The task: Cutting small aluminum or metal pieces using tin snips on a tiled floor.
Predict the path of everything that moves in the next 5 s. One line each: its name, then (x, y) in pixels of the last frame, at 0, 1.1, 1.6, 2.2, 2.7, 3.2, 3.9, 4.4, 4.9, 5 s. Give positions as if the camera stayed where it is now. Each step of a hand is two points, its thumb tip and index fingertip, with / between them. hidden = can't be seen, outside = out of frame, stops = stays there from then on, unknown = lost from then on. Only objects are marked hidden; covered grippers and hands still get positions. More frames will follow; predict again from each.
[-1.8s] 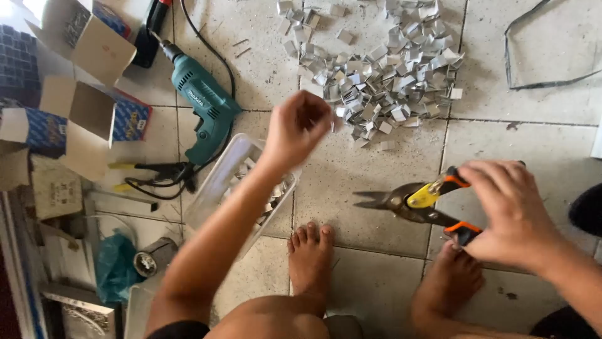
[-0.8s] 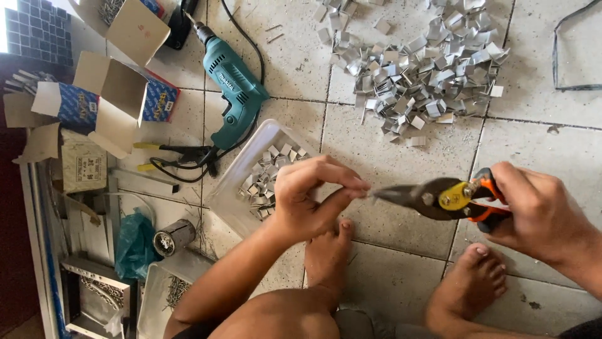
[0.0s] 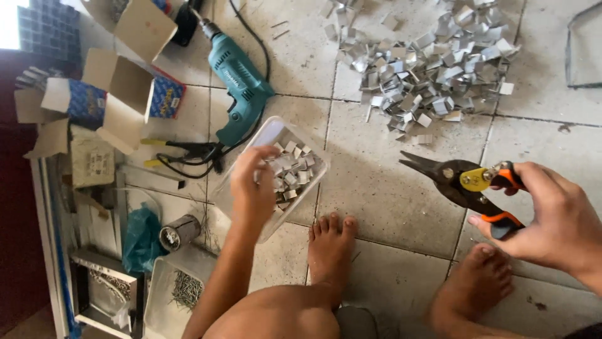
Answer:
tin snips with orange and black handles: (463, 183) (464, 171) (449, 188) (450, 183) (442, 183) (444, 178) (461, 179) (467, 168) (457, 192) (455, 193)
small aluminum angle piece: hidden (362, 127) (373, 176) (363, 185) (356, 181) (357, 185) hidden hidden hidden hidden
small aluminum angle piece: hidden hidden hidden hidden hidden hidden hidden (382, 155) (369, 196) (368, 196)
left hand: (266, 165)/(277, 151) (366, 132)/(368, 126) (370, 178)/(366, 170) (359, 188)/(353, 180) (357, 182)/(352, 177) (359, 188)/(350, 183) (358, 98)/(353, 93) (372, 158)/(376, 151) (364, 191)/(361, 188) (360, 194)/(359, 189)
right hand: (483, 220)/(507, 187) (490, 217)/(512, 168) (481, 225)/(499, 163) (495, 169)/(518, 169) (487, 207)/(494, 158) (486, 176)/(500, 164) (504, 205)/(522, 160) (503, 202)/(528, 145) (504, 202)/(523, 177) (495, 200)/(523, 179)

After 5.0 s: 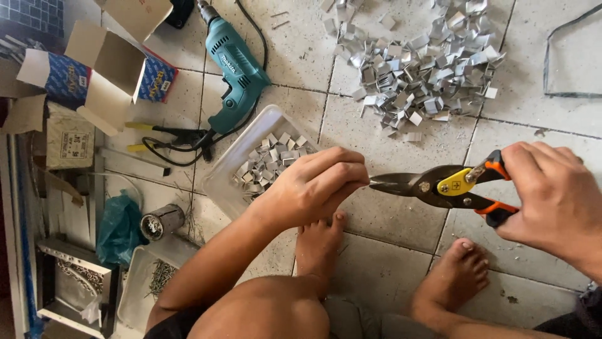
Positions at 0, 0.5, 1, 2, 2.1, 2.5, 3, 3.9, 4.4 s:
tin snips with orange and black handles: (444, 186) (458, 176) (446, 190) (460, 176) (462, 179) (462, 176) (444, 182) (449, 196) (453, 193)
small aluminum angle piece: hidden hidden hidden hidden hidden (354, 102) (373, 164) (364, 187) (359, 189)
left hand: (363, 180)/(364, 175) (354, 183)/(350, 177) (366, 187)/(365, 184) (354, 101)/(347, 91) (351, 104)/(347, 94) (343, 103)/(338, 107) (365, 165)/(366, 159) (359, 191)/(353, 189) (351, 193)/(340, 195)
right hand: (480, 193)/(506, 173) (502, 200)/(508, 163) (484, 201)/(496, 166) (500, 211)/(520, 172) (500, 214)/(525, 178) (500, 212)/(523, 176) (484, 217)/(499, 159) (488, 215)/(493, 148) (489, 200)/(506, 165)

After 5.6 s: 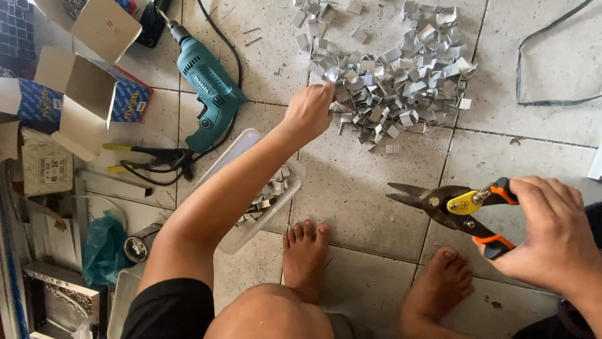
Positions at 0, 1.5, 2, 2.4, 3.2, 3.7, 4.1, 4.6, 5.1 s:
tin snips with orange and black handles: (452, 206) (438, 199) (423, 205) (411, 208) (423, 209) (424, 194) (416, 209) (424, 215) (423, 220)
small aluminum angle piece: (332, 85) (351, 194) (342, 207) (327, 210) hidden hidden hidden hidden hidden
small aluminum angle piece: hidden hidden hidden hidden hidden (346, 176) (333, 206) (342, 244) (346, 236)
left hand: (321, 107)/(325, 98) (350, 197)/(334, 191) (345, 210)/(335, 201) (333, 213)/(316, 210) (325, 98)/(319, 102) (339, 179)/(328, 180) (322, 208)/(310, 206) (330, 235)/(314, 235) (336, 233)/(314, 232)
right hand: (493, 236)/(508, 186) (472, 186)/(492, 187) (460, 215)/(465, 181) (444, 208)/(458, 194) (464, 236)/(464, 196) (456, 230)/(464, 176) (447, 237)/(448, 194) (454, 226)/(463, 196) (440, 244)/(446, 177)

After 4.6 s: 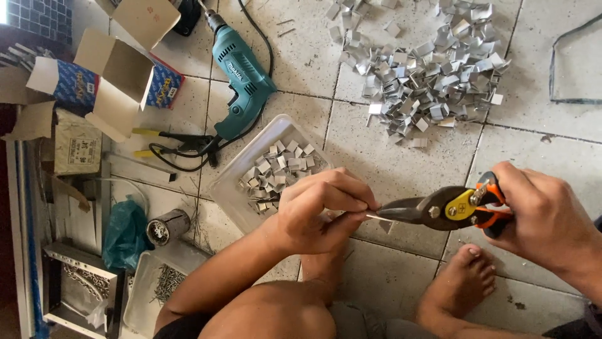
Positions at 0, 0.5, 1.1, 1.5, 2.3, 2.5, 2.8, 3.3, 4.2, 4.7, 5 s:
tin snips with orange and black handles: (451, 207) (454, 210) (485, 196) (503, 192) (488, 192) (482, 184) (455, 193) (446, 200) (459, 174) stops
small aluminum angle piece: (381, 220) (385, 212) (342, 198) hidden hidden hidden hidden hidden hidden hidden hidden
small aluminum angle piece: hidden hidden hidden hidden (373, 87) (373, 126) (387, 173) (377, 194) (347, 185) hidden hidden
left hand: (368, 212)/(353, 210) (375, 210)/(353, 207) (330, 193)/(325, 196) (334, 113)/(327, 112) (371, 89)/(369, 85) (368, 127)/(365, 121) (382, 177)/(374, 170) (370, 193)/(367, 188) (344, 196)/(335, 200) (337, 118)/(330, 111) (357, 90)/(357, 92)
right hand: (483, 220)/(495, 189) (470, 235)/(481, 167) (503, 223)/(521, 175) (516, 218)/(540, 174) (508, 217)/(533, 170) (503, 217)/(528, 168) (482, 225)/(493, 165) (467, 211)/(489, 173) (506, 196)/(512, 164) (504, 187)/(510, 146) (504, 191)/(514, 145)

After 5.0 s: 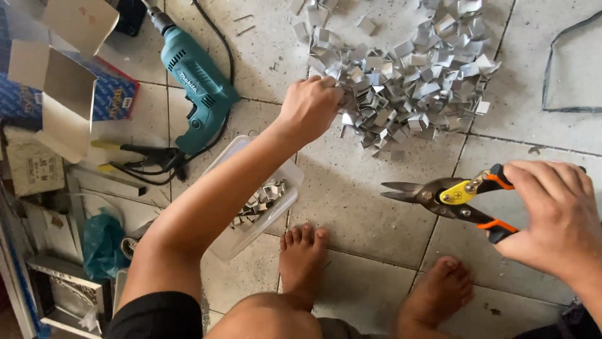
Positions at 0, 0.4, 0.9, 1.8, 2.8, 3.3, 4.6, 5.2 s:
tin snips with orange and black handles: (445, 197) (447, 188) (461, 201) (437, 235) (432, 244) (461, 223) (475, 205) (465, 207)
small aluminum angle piece: hidden hidden (336, 124) (344, 239) (332, 272) (317, 272) hidden hidden
small aluminum angle piece: hidden hidden hidden hidden hidden hidden (349, 106) (352, 176)
left hand: (335, 101)/(334, 103) (337, 128)/(335, 123) (330, 118)/(334, 120) (343, 239)/(326, 243) (327, 275)/(305, 276) (313, 270)/(300, 278) (347, 118)/(339, 114) (348, 179)/(350, 171)
right hand: (491, 219)/(505, 172) (497, 216)/(503, 164) (511, 238)/(529, 183) (486, 265)/(502, 204) (470, 257)/(493, 219) (498, 253)/(518, 209) (501, 252)/(533, 202) (493, 252)/(527, 204)

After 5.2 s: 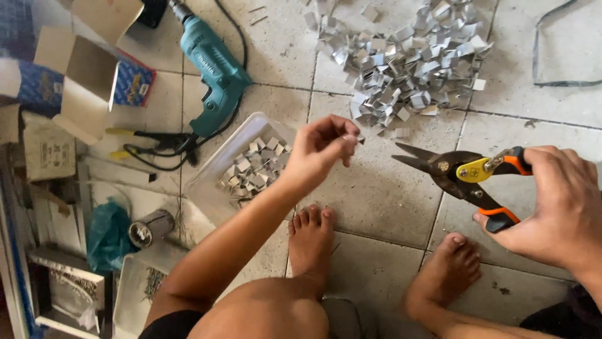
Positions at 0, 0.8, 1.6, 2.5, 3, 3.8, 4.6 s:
tin snips with orange and black handles: (462, 173) (430, 196) (442, 191) (458, 180) (468, 176) (466, 179) (428, 197)
small aluminum angle piece: (359, 139) (354, 184) (348, 194) (332, 200) hidden hidden hidden
small aluminum angle piece: hidden hidden hidden hidden hidden (364, 146) (347, 203)
left hand: (356, 142)/(357, 136) (349, 190)/(342, 184) (343, 201)/(330, 199) (332, 203)/(320, 201) (345, 130)/(339, 124) (355, 149)/(358, 142) (343, 210)/(339, 203)
right hand: (490, 213)/(517, 162) (459, 234)/(474, 172) (471, 216)/(482, 170) (482, 211)/(491, 176) (486, 211)/(505, 184) (482, 222)/(510, 175) (470, 196)/(487, 187)

